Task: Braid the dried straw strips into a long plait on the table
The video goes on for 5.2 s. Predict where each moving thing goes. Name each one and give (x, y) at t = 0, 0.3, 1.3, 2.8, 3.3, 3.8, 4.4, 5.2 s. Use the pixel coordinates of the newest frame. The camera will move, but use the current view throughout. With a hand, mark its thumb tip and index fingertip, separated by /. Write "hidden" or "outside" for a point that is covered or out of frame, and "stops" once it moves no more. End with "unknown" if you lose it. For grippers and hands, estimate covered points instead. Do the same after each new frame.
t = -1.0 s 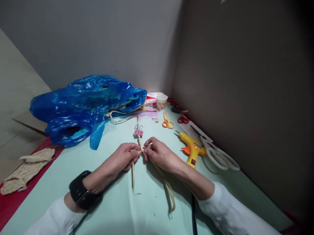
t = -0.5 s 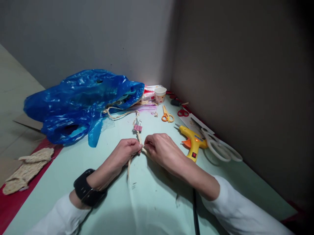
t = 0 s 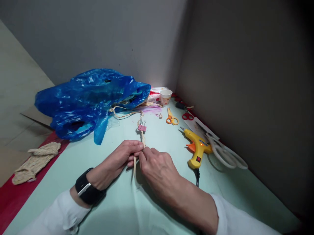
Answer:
left hand: (146, 150)/(140, 153) (145, 151)/(140, 155) (152, 165)/(154, 167) (146, 153)/(139, 156) (146, 149)/(143, 157) (148, 148)/(144, 157) (146, 151)/(143, 161) unknown
right hand: (146, 161)/(142, 161) (148, 146)/(148, 149) (146, 149)/(145, 156) (146, 168)/(142, 167) (144, 151)/(146, 156) (160, 134)/(156, 128) (148, 148)/(145, 155) (144, 147)/(143, 157)

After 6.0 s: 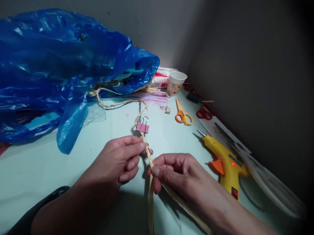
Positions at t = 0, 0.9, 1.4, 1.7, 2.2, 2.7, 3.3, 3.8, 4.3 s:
braided straw plait: (149, 157) (147, 160) (147, 161) (147, 163) (148, 168) (148, 170) (145, 176) stops
left hand: (150, 142)/(146, 151) (154, 150)/(147, 148) (155, 154)/(147, 154) (152, 156)/(149, 164) (146, 172)/(142, 184) (152, 176)/(145, 192) (154, 186)/(142, 198) (153, 196)/(148, 199) (143, 202)/(143, 220)
right hand: (151, 167)/(153, 188) (147, 168)/(148, 190) (148, 168)/(147, 190) (148, 170)/(148, 189) (151, 173)/(151, 188) (156, 180)/(154, 195) (149, 213)/(142, 212) (150, 186)/(148, 197) (152, 183)/(150, 201)

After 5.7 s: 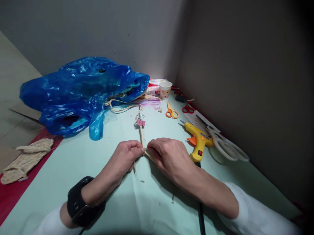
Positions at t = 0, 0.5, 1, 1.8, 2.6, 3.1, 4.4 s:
left hand: (147, 148)/(144, 154) (144, 152)/(141, 156) (146, 152)/(143, 156) (152, 168)/(151, 176) (150, 151)/(146, 157) (148, 146)/(144, 157) (145, 152)/(145, 157)
right hand: (152, 151)/(153, 157) (145, 164)/(144, 173) (142, 149)/(145, 158) (144, 151)/(139, 158) (149, 157)/(145, 160) (150, 152)/(148, 152) (143, 150)/(148, 159)

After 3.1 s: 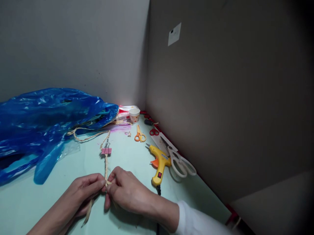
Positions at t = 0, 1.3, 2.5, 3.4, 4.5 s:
left hand: (109, 178)/(104, 193) (104, 186)/(104, 193) (106, 183)/(107, 186) (107, 179)/(104, 189) (103, 189)/(103, 192)
right hand: (109, 186)/(108, 186) (102, 185)/(108, 195) (101, 188)/(100, 202) (111, 174)/(109, 175) (108, 158)/(110, 165)

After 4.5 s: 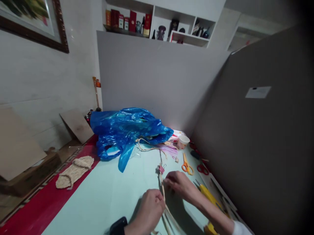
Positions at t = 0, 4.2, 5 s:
long wide straw strip: hidden (183, 203) (170, 214)
left hand: (161, 203)/(163, 206) (168, 200)/(165, 207) (170, 201)/(164, 206)
right hand: (166, 176)/(166, 183) (197, 176)/(194, 179) (189, 213)/(189, 219)

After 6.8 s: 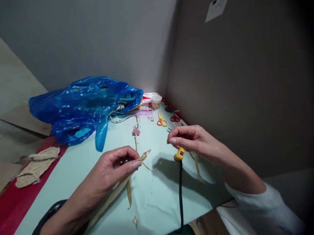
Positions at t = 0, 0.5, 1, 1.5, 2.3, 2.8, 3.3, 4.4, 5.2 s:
long wide straw strip: (114, 195) (120, 179) (116, 183) (117, 194) (166, 151) (187, 147) (208, 144) stops
twisted straw strip: (197, 163) (193, 131) (157, 146) (138, 147) (220, 137) (227, 150) (184, 154) (177, 161) (166, 169)
left hand: (143, 160)/(140, 166) (143, 150)/(143, 154) (134, 143)/(137, 141) (141, 151)/(137, 164) (165, 123)/(166, 121) unknown
right hand: (170, 140)/(170, 144) (181, 110)/(178, 114) (152, 120)/(152, 112) (147, 122)/(148, 117) (228, 97)/(228, 95) (205, 123)/(203, 117) (167, 141)/(165, 131) (153, 140)/(155, 145) (144, 151)/(145, 154)

